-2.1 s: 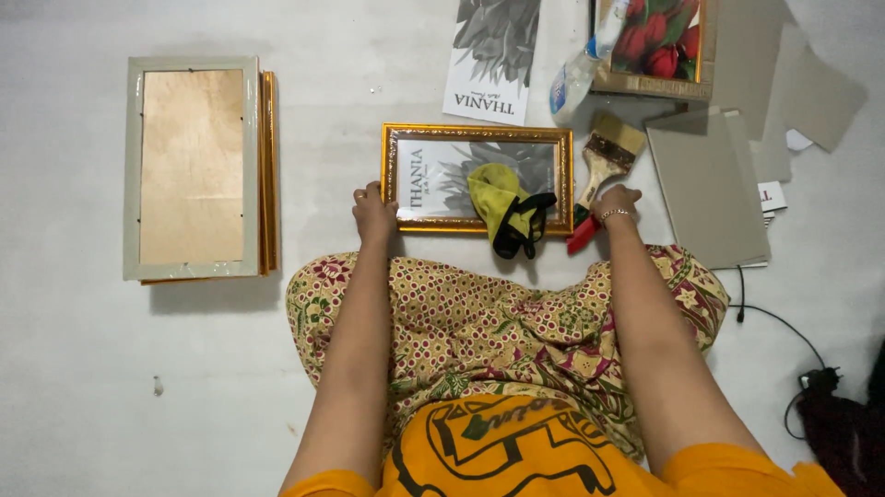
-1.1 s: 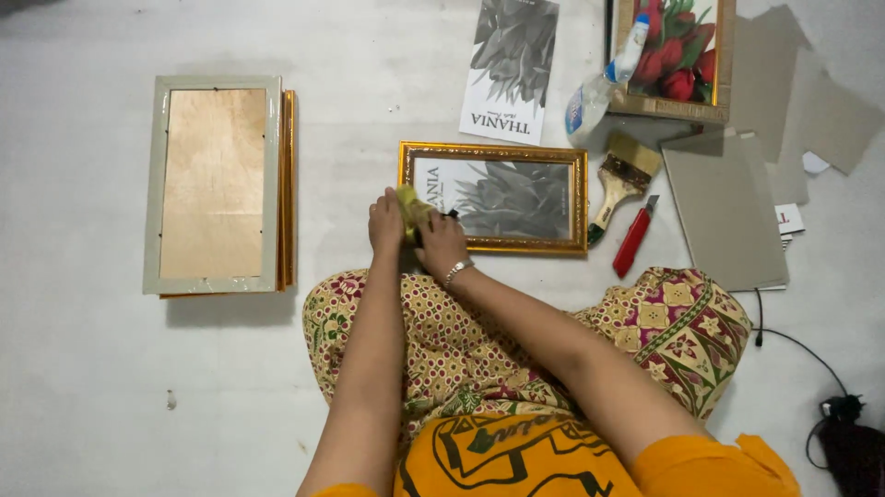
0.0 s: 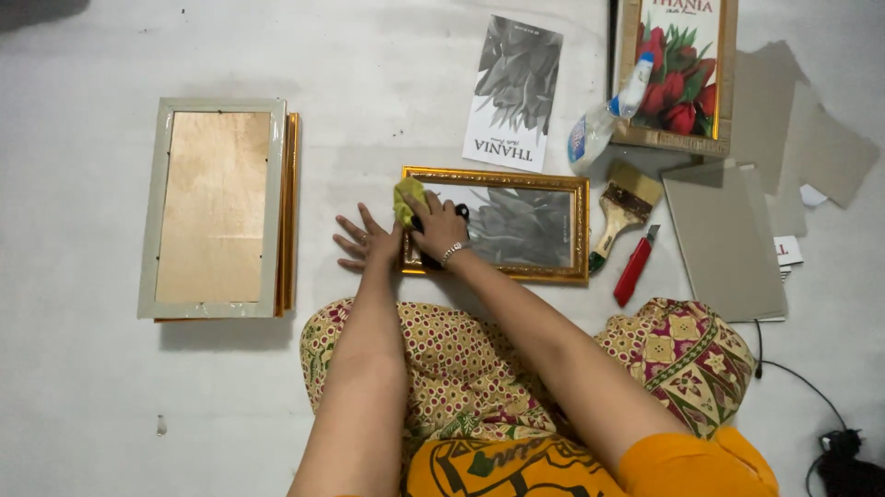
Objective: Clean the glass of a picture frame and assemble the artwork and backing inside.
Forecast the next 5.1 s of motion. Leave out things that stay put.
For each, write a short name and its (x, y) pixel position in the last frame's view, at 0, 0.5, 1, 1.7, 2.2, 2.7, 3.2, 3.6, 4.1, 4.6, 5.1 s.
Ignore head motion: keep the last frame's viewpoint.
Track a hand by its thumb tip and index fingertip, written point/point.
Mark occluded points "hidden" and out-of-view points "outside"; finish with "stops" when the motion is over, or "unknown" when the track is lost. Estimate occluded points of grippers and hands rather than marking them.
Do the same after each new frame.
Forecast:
yellow and black cleaning cloth: (416, 204) (575, 194) (418, 204) (529, 186) (464, 220) (522, 207) (465, 245) (552, 253) (428, 246) (562, 247) (429, 222)
right hand: (419, 231)/(409, 195) (557, 203)/(575, 178) (423, 231)/(415, 193) (512, 201)/(531, 175) (473, 245)/(460, 215) (510, 231)/(524, 201) (485, 259)/(466, 242) (561, 263)/(548, 249) (444, 266)/(431, 246) (574, 257)/(562, 239) (438, 247)/(427, 218)

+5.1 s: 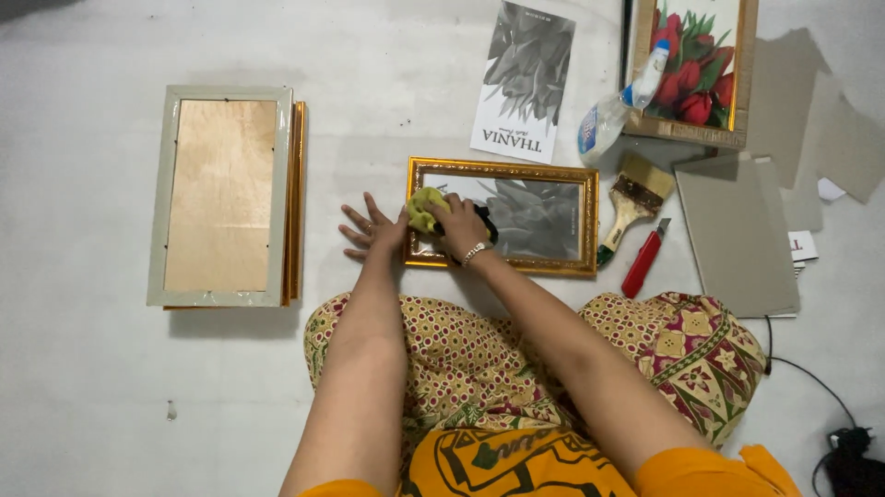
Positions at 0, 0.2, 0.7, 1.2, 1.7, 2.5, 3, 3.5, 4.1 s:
yellow and black cleaning cloth: (433, 211) (485, 209) (548, 199) (426, 199) (577, 187) (498, 187) (551, 180) (430, 179) (454, 181)
right hand: (442, 235)/(431, 207) (489, 228)/(484, 204) (535, 218)/(548, 193) (437, 223)/(420, 194) (566, 207)/(576, 178) (502, 210)/(496, 177) (531, 195)/(554, 170) (442, 209)/(426, 175) (462, 199)/(447, 179)

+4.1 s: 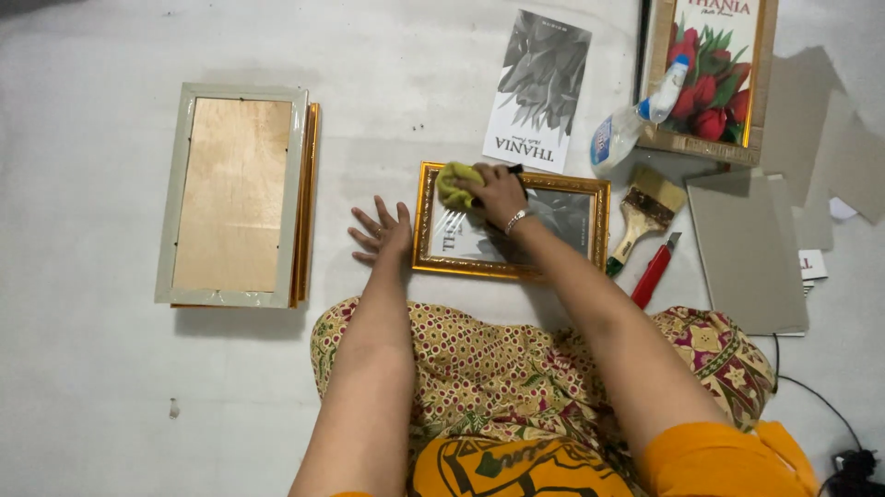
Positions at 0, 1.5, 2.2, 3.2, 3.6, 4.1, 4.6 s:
yellow and black cleaning cloth: (463, 186) (541, 214) (564, 235) (550, 200) (494, 232) (514, 162) (449, 246)
right hand: (470, 204)/(456, 184) (552, 225)/(538, 212) (582, 249)/(561, 235) (558, 212)/(544, 199) (512, 249)/(493, 231) (518, 186)/(508, 164) (462, 252)/(446, 247)

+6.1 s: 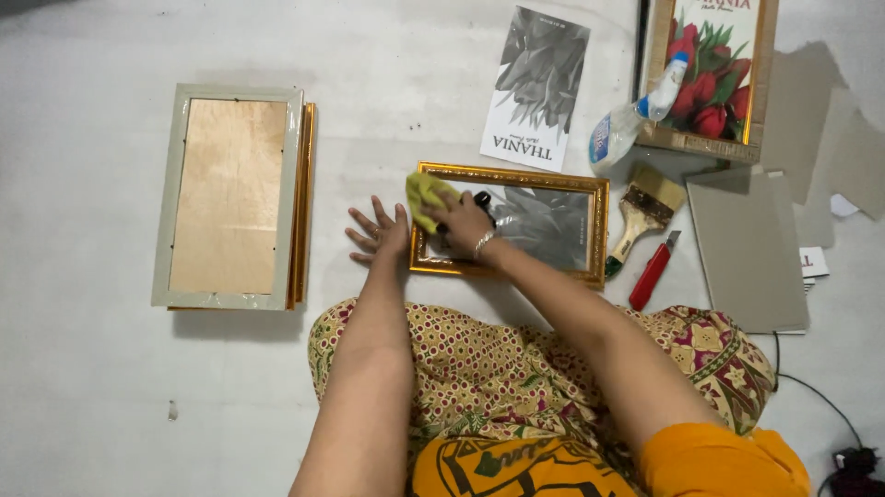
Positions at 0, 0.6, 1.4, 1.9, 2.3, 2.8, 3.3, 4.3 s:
yellow and black cleaning cloth: (433, 202) (479, 181) (511, 187) (524, 248) (545, 169) (544, 243) (561, 188) (564, 228)
right hand: (451, 231)/(426, 210) (485, 196)/(475, 182) (521, 204)/(510, 190) (543, 273)/(517, 246) (552, 198)/(537, 168) (560, 262)/(538, 240) (566, 221)/(554, 184) (572, 259)/(557, 227)

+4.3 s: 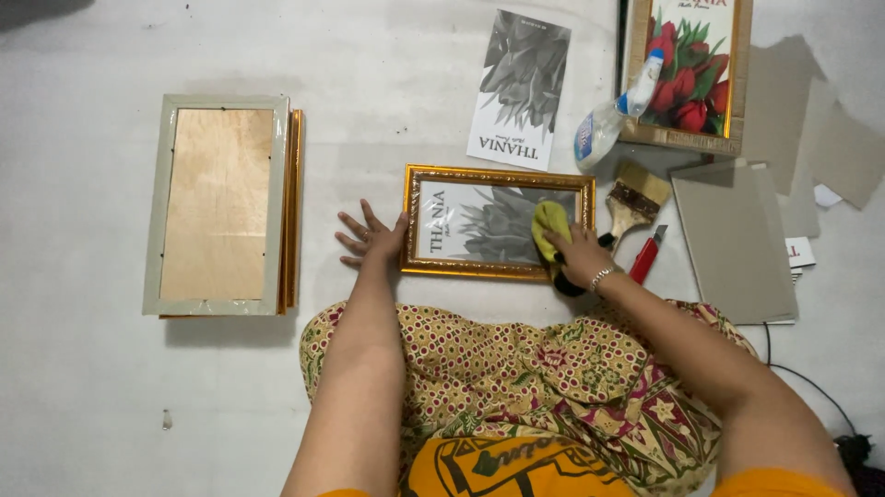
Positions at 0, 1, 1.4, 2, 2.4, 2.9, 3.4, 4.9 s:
yellow and black cleaning cloth: (553, 232) (533, 256) (529, 176) (474, 206) (442, 228) (457, 172) (428, 246) (459, 219)
right hand: (563, 262)/(546, 231) (551, 280)/(528, 254) (530, 207)/(517, 172) (486, 216)/(469, 194) (467, 246)/(442, 218) (467, 195)/(449, 163) (434, 247)/(419, 239) (467, 232)/(466, 212)

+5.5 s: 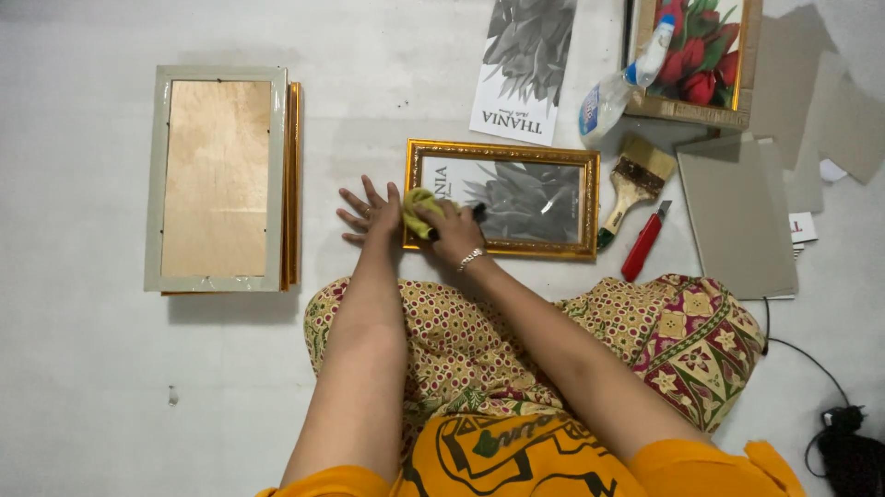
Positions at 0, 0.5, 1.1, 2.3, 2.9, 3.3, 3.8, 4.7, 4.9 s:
yellow and black cleaning cloth: (426, 215) (572, 176) (414, 184) (449, 180) (489, 185) (483, 216) (502, 207) (528, 188) (433, 194)
left hand: (389, 184)/(362, 182) (390, 183)/(362, 179) (384, 182)/(361, 180) (384, 182)/(361, 180) (384, 183)/(358, 181) (382, 183)/(359, 178) (382, 187)/(384, 189) (366, 183)/(374, 191) (366, 185)/(373, 193)
right hand: (446, 243)/(422, 211) (572, 203)/(566, 171) (432, 212)/(411, 186) (465, 194)/(447, 179) (492, 215)/(486, 187) (498, 230)/(477, 216) (515, 229)/(496, 203) (539, 207)/(521, 189) (451, 215)/(430, 192)

